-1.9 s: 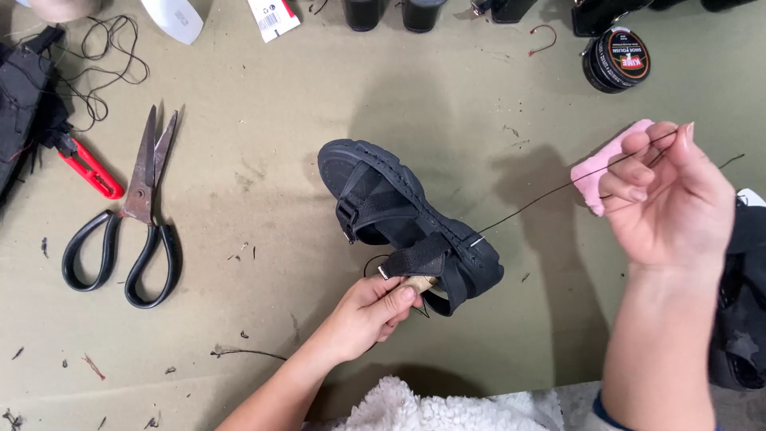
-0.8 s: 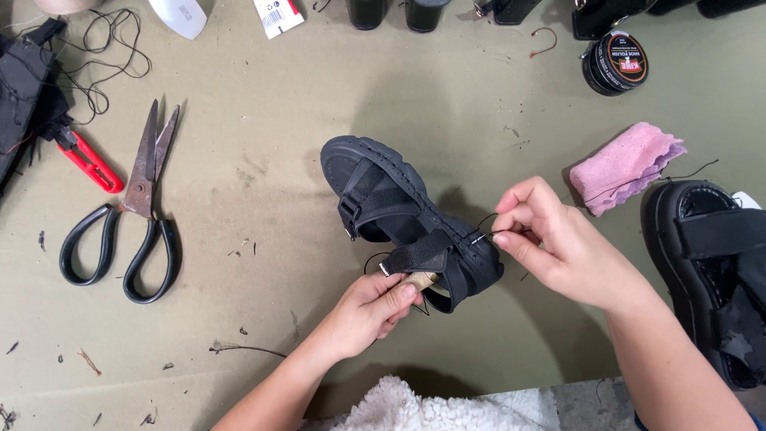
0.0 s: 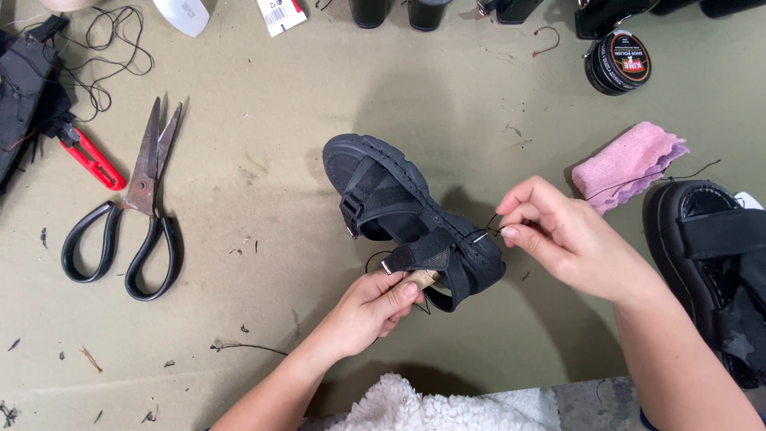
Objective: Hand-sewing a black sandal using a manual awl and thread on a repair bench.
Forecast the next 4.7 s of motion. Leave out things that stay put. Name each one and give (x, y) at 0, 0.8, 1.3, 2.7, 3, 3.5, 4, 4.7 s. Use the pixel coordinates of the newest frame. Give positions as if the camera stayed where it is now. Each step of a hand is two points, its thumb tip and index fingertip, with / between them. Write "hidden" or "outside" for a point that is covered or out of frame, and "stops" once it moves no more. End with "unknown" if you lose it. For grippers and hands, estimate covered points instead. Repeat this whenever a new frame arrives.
black sewing thread: (496, 223) (492, 223) (492, 226) (490, 227) (489, 224) (555, 225) (562, 248) (562, 248)
left hand: (416, 284)/(417, 306) (414, 285)/(417, 305) (414, 285)/(417, 307) (417, 279)/(417, 305) (417, 279)/(419, 307) (418, 277)/(422, 303) (415, 273)/(429, 299) (427, 295)/(421, 311)
right hand: (509, 231)/(505, 217) (500, 237)/(499, 206) (492, 238)/(472, 203) (487, 233)/(490, 221) (490, 219)/(480, 215) (492, 264)/(493, 237) (476, 256)/(490, 231) (476, 261)/(489, 235)

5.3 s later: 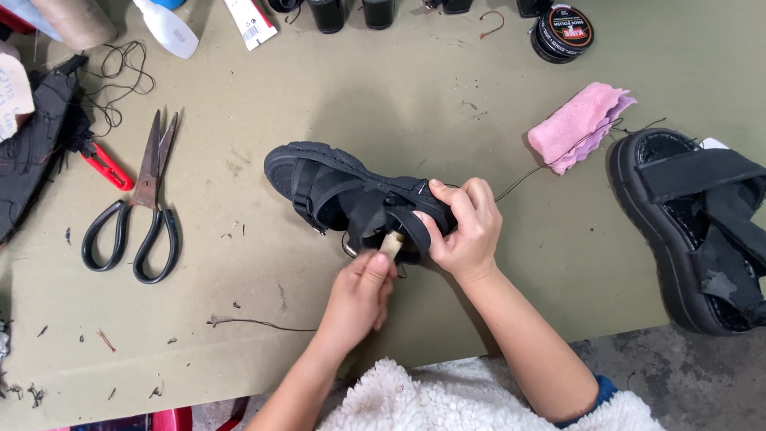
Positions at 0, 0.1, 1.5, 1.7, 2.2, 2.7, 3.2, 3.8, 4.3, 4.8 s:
black strappy sandal: (359, 198) (358, 199) (349, 210) (347, 210) (347, 212) (348, 211) (345, 216) (348, 214) (347, 213) (345, 220)
wooden-handled awl: (391, 245) (391, 248) (383, 257) (386, 261) (385, 264) (383, 263) (379, 267) (384, 270) (384, 267) (382, 274)
left hand: (381, 251)/(393, 276) (374, 246)/(397, 277) (382, 275)/(373, 281) (367, 263)/(388, 293) (366, 266)/(385, 296) (371, 271)/(388, 297) (377, 283)/(371, 290) (364, 276)/(382, 306) (369, 276)/(390, 302) (382, 292)/(379, 298)
right hand: (420, 212)/(430, 188) (419, 213)/(431, 189) (411, 216)/(429, 193) (410, 216)/(427, 194) (409, 218)/(427, 193) (409, 217)/(427, 192) (408, 221)/(425, 196) (408, 219)/(424, 193) (410, 216)/(421, 192) (408, 225)/(423, 201)

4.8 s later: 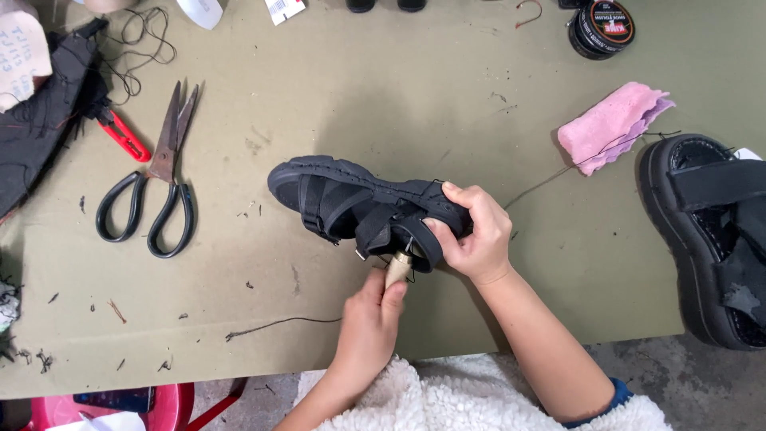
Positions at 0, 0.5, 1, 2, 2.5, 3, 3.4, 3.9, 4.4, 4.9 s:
wooden-handled awl: (399, 266) (397, 266) (394, 268) (398, 278) (398, 278) (401, 266) (401, 277) (401, 286) (388, 302) (386, 279)
black sewing thread: (522, 195) (522, 195) (522, 195) (522, 195) (522, 195) (513, 203) (461, 178) (510, 195) (505, 192) (500, 190)
left hand: (399, 284)/(394, 290) (396, 282)/(398, 299) (397, 288)/(383, 292) (378, 283)/(394, 314) (379, 284)/(389, 313) (394, 256)/(422, 274) (389, 271)/(409, 291) (402, 287)/(415, 308) (389, 304)/(401, 326) (390, 277)/(400, 300)
right hand: (432, 218)/(449, 194) (432, 215)/(447, 190) (431, 217)/(447, 189) (429, 215)/(439, 185) (429, 216)/(441, 185) (416, 215)/(436, 175) (418, 216)/(446, 159) (419, 216)/(433, 170) stops

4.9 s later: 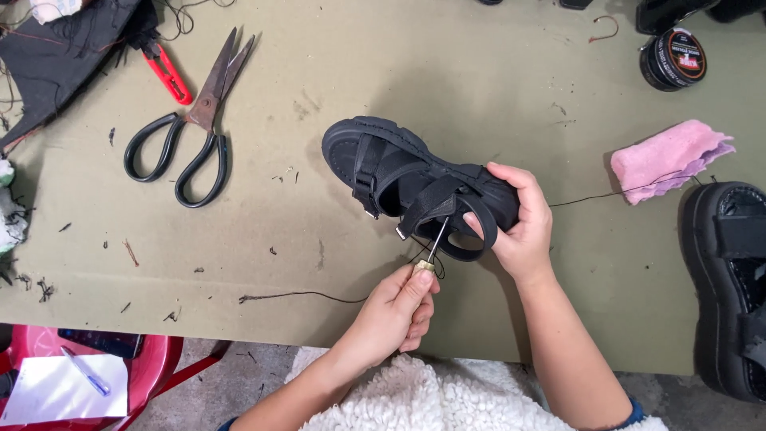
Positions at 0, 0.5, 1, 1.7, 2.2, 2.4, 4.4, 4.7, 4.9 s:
black strappy sandal: (419, 183) (419, 183) (419, 185) (422, 184) (422, 183) (422, 183) (427, 177) (442, 202) (437, 205)
wooden-handled awl: (423, 271) (414, 276) (412, 272) (398, 284) (413, 266) (415, 263) (185, 190) (401, 110) (400, 120)
black sewing thread: (560, 204) (560, 204) (560, 204) (560, 204) (560, 204) (560, 204) (379, 242) (373, 94) (517, 221)
left hand: (429, 270)/(432, 294) (426, 283)/(405, 299) (426, 282)/(405, 293) (401, 304)/(391, 264) (421, 279)/(407, 257) (421, 276)/(410, 255) (219, 190)/(177, 163) (408, 130)/(414, 104) (403, 135)/(403, 140)
right hand: (468, 213)/(491, 170) (464, 205)/(491, 174) (466, 207)/(491, 173) (467, 207)/(493, 174) (468, 206)/(493, 172) (469, 204)/(493, 171) (476, 211)/(511, 170) (473, 247)/(506, 194) (510, 239)/(511, 216)

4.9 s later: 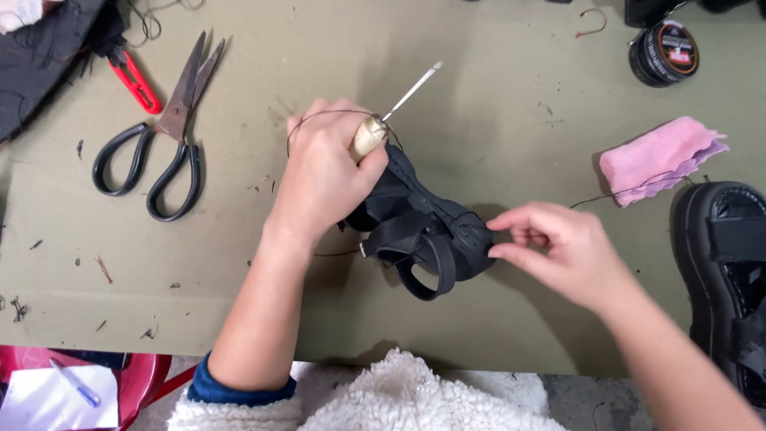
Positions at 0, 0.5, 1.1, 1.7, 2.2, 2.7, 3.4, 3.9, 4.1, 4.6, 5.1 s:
wooden-handled awl: (372, 133) (415, 139) (421, 143) (426, 141) (418, 144) (432, 145) (430, 148) (423, 168) (426, 168) (450, 166) (448, 174)
black sewing thread: (500, 232) (485, 216) (507, 222) (500, 238) (531, 258) (495, 215) (486, 236) (482, 259) (486, 251) (491, 258) (483, 267)
left hand: (376, 148)/(376, 154) (410, 148)/(396, 149) (407, 142)/(400, 143) (409, 144)/(402, 149) (407, 151)/(402, 160) (414, 148)/(408, 158) (414, 155)/(411, 161) (407, 164)/(396, 179) (412, 162)/(399, 178) (425, 163)/(409, 176) (428, 166)/(412, 180)
right hand: (492, 252)/(493, 228) (478, 222)/(496, 225) (517, 210)/(520, 238) (484, 230)/(506, 237) (520, 241)/(542, 257) (511, 227)/(505, 236) (499, 233)/(491, 247) (491, 253)/(496, 271) (497, 244)/(499, 261) (486, 265)/(489, 262) (485, 261)/(482, 288)

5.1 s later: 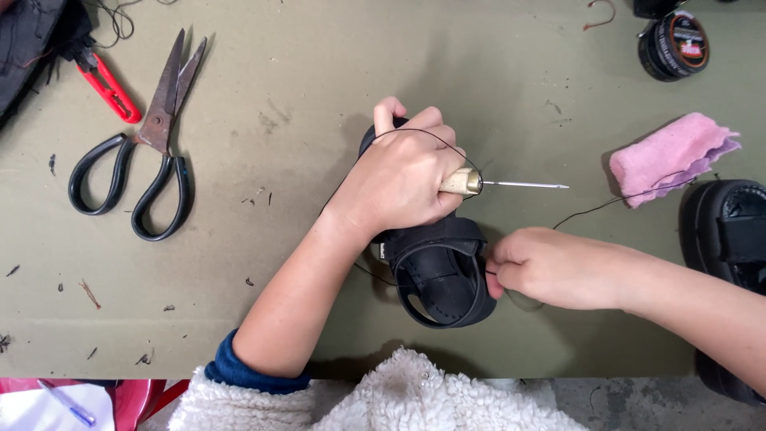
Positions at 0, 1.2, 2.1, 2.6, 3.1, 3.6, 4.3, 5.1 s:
black strappy sandal: (431, 242) (433, 243) (431, 247) (429, 243) (440, 226) (419, 204) (451, 140) (446, 135)
wooden-handled awl: (466, 182) (452, 182) (447, 179) (446, 171) (432, 147) (270, 20) (451, 204) (420, 227)
black sewing thread: (500, 275) (523, 285) (489, 224) (527, 257) (571, 276) (631, 291) (603, 270) (603, 270)
left hand: (444, 173)/(427, 189) (449, 165)/(442, 186) (430, 168)/(431, 187) (438, 174)/(431, 179) (416, 155)/(417, 166) (309, 57)/(319, 52) (456, 215)/(452, 197) (471, 238)/(465, 246)
right hand: (504, 271)/(501, 298) (531, 291)/(529, 300) (517, 232)/(507, 194) unknown

